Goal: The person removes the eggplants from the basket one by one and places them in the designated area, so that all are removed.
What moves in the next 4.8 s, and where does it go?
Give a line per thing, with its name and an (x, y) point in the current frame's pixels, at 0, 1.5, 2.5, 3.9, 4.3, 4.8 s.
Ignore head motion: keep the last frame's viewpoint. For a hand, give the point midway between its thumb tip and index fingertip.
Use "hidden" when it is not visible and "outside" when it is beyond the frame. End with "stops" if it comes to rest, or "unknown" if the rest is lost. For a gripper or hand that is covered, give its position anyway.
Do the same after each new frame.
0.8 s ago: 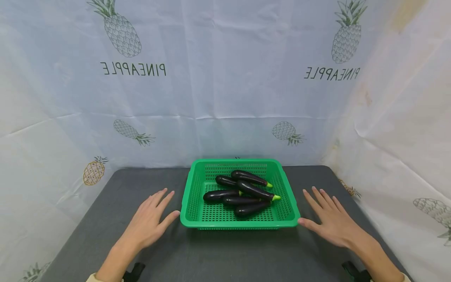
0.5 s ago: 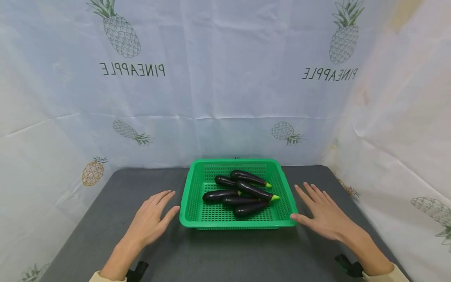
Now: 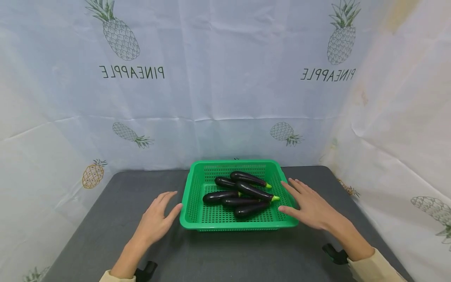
dark purple eggplant: (255, 192) (253, 189) (250, 189) (257, 187) (266, 185) (278, 182)
left hand: (178, 201) (189, 197) stops
right hand: (283, 197) (256, 186) (248, 190) (258, 190) (266, 187) (280, 184)

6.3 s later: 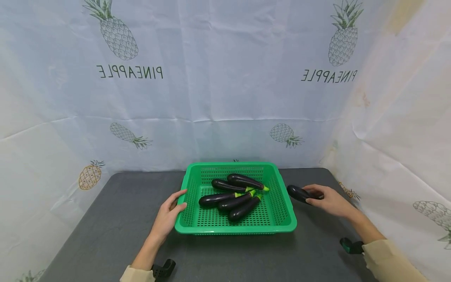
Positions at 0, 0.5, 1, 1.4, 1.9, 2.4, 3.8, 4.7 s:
right hand: (307, 196) (305, 202) (305, 205) (306, 203) (306, 200) (306, 199) (291, 185) (262, 196)

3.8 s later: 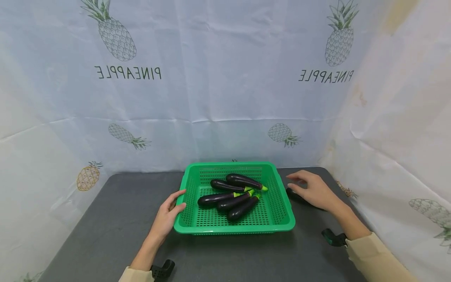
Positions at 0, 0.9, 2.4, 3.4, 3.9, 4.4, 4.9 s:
dark purple eggplant: (242, 208) (242, 208) (241, 212) (240, 213) (242, 207) (245, 201) (251, 196)
right hand: (289, 184) (261, 196) (242, 214) (240, 218) (242, 211) (245, 203) (251, 198)

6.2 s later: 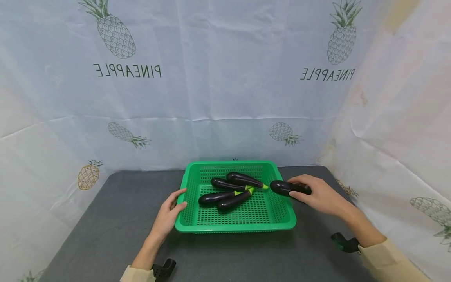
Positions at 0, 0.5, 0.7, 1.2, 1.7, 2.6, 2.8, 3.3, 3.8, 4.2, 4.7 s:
dark purple eggplant: (289, 188) (302, 189) (306, 192) (309, 199) (308, 206) (308, 207) (317, 210) stops
right hand: (290, 191) (304, 191) (306, 193) (308, 200) (306, 208) (309, 205) (314, 199) (312, 190) (298, 184) (283, 178) (264, 171)

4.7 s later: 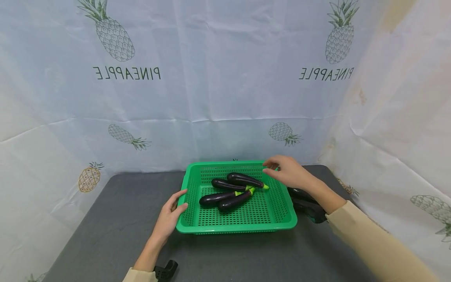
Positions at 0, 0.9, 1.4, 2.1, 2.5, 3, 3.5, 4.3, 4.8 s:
dark purple eggplant: (246, 180) (246, 180) (241, 179) (240, 182) (241, 182) (240, 182) (242, 179) (250, 173) (260, 172)
right hand: (264, 170) (242, 170) (241, 175) (241, 181) (242, 184) (240, 185) (241, 181) (250, 174) (261, 171)

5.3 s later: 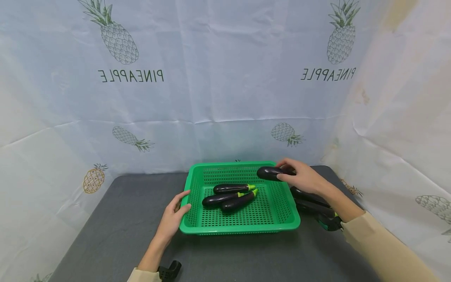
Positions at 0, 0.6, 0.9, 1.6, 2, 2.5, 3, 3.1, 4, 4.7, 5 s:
dark purple eggplant: (274, 174) (292, 180) (302, 183) (313, 199) (313, 207) (313, 212) (313, 214) (313, 214) (310, 218) stops
right hand: (277, 173) (296, 181) (306, 184) (315, 200) (313, 210) (312, 215) (312, 218) (311, 219) (316, 209) (300, 198) (294, 199)

